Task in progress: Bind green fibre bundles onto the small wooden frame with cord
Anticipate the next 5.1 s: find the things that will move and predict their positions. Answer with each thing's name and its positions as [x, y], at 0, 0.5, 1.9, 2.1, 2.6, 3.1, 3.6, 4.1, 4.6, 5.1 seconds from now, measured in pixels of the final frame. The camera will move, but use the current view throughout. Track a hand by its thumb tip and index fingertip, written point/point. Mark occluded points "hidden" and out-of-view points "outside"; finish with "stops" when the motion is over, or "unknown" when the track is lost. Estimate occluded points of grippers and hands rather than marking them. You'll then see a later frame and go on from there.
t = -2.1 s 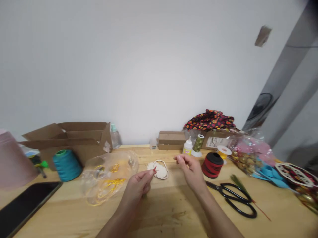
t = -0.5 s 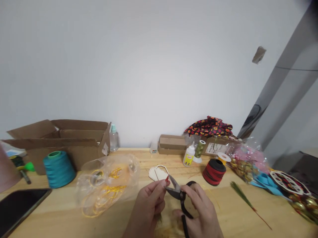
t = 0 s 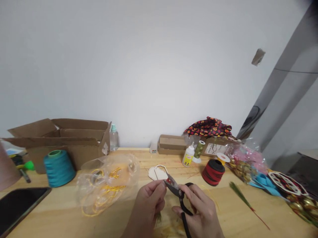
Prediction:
black scissors: [183, 200] [183, 200] [234, 208] stops
green fibre bundle with red binding: [163, 186] [164, 184] [171, 187] [171, 188] [171, 190] [169, 191] stops
left hand: [168, 182]/[165, 195] [169, 182]/[166, 196] [176, 188]/[177, 189] [177, 188]/[178, 189] [176, 191]/[178, 190] [174, 193]/[176, 191] [174, 193]/[177, 191] [173, 190]/[177, 191] [175, 192]/[178, 191] [174, 193]/[177, 195]
right hand: [177, 206]/[178, 187] [176, 206]/[177, 188] [180, 188]/[178, 192] [180, 188]/[179, 194] [181, 190]/[178, 194] [180, 190]/[177, 195] [180, 189]/[179, 196] [179, 190]/[179, 197] [180, 191]/[178, 194] [177, 191]/[177, 195]

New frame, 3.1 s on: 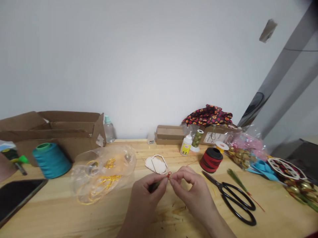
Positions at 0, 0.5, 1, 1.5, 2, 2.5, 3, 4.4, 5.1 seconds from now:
green fibre bundle with red binding: [163, 180] [163, 182] [162, 181] [163, 182] [163, 181] [162, 178] [165, 182] [163, 175] [163, 173]
left hand: [167, 181]/[170, 179] [168, 182]/[171, 179] [167, 179]/[171, 180] [168, 181]/[172, 180] [168, 182]/[171, 183] [168, 177]/[170, 184] [168, 182]/[171, 189] [167, 172]/[171, 178] [164, 170]/[164, 183]
right hand: [173, 178]/[171, 184] [173, 178]/[172, 185] [172, 179]/[173, 185] [174, 179]/[171, 183] [171, 179]/[171, 184] [174, 175]/[174, 181] [169, 180]/[164, 183] [170, 172]/[170, 180] [169, 175]/[166, 171]

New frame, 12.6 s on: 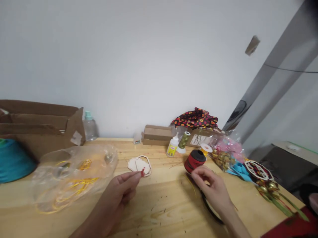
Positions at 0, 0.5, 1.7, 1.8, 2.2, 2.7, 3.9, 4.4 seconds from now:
green fibre bundle with red binding: [140, 174] [147, 190] [150, 182] [146, 181] [146, 178] [147, 181] [145, 180] [144, 180]
left hand: [142, 174]/[139, 185] [149, 187]/[146, 196] [152, 183]/[152, 188] [151, 180]/[152, 184] [151, 179]/[153, 177] [153, 182]/[155, 180] [150, 179]/[154, 179] [150, 180]/[154, 178]
right hand: [192, 173]/[192, 178] [177, 196]/[172, 185] [156, 178]/[153, 182] [161, 173]/[158, 173] [158, 182]/[157, 181] [157, 180]/[155, 182] stops

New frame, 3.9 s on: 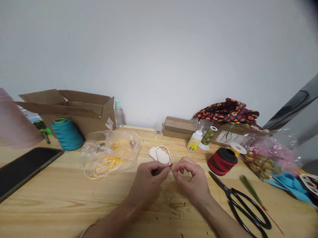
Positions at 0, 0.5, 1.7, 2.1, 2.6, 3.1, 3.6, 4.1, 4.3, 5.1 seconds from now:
left hand: [171, 169]/[174, 169] [171, 169]/[174, 169] [173, 170]/[175, 170] [175, 170]/[178, 169] [173, 168]/[174, 174] [173, 167]/[174, 169] [172, 168]/[175, 171] [173, 168]/[175, 171] [173, 168]/[175, 172] [173, 168]/[171, 175]

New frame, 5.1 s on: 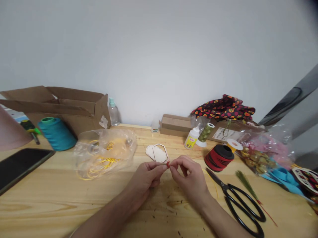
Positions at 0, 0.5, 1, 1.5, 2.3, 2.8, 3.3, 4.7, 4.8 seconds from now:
green fibre bundle with red binding: [165, 165] [167, 168] [167, 170] [166, 169] [167, 169] [167, 170] [168, 170] [167, 172] [167, 172]
left hand: [169, 166]/[167, 173] [170, 169]/[160, 180] [170, 170]/[162, 178] [170, 169]/[165, 176] [170, 170]/[171, 174] [170, 171]/[168, 176] [171, 173]/[166, 177] [172, 172]/[174, 179] [171, 171]/[172, 180]

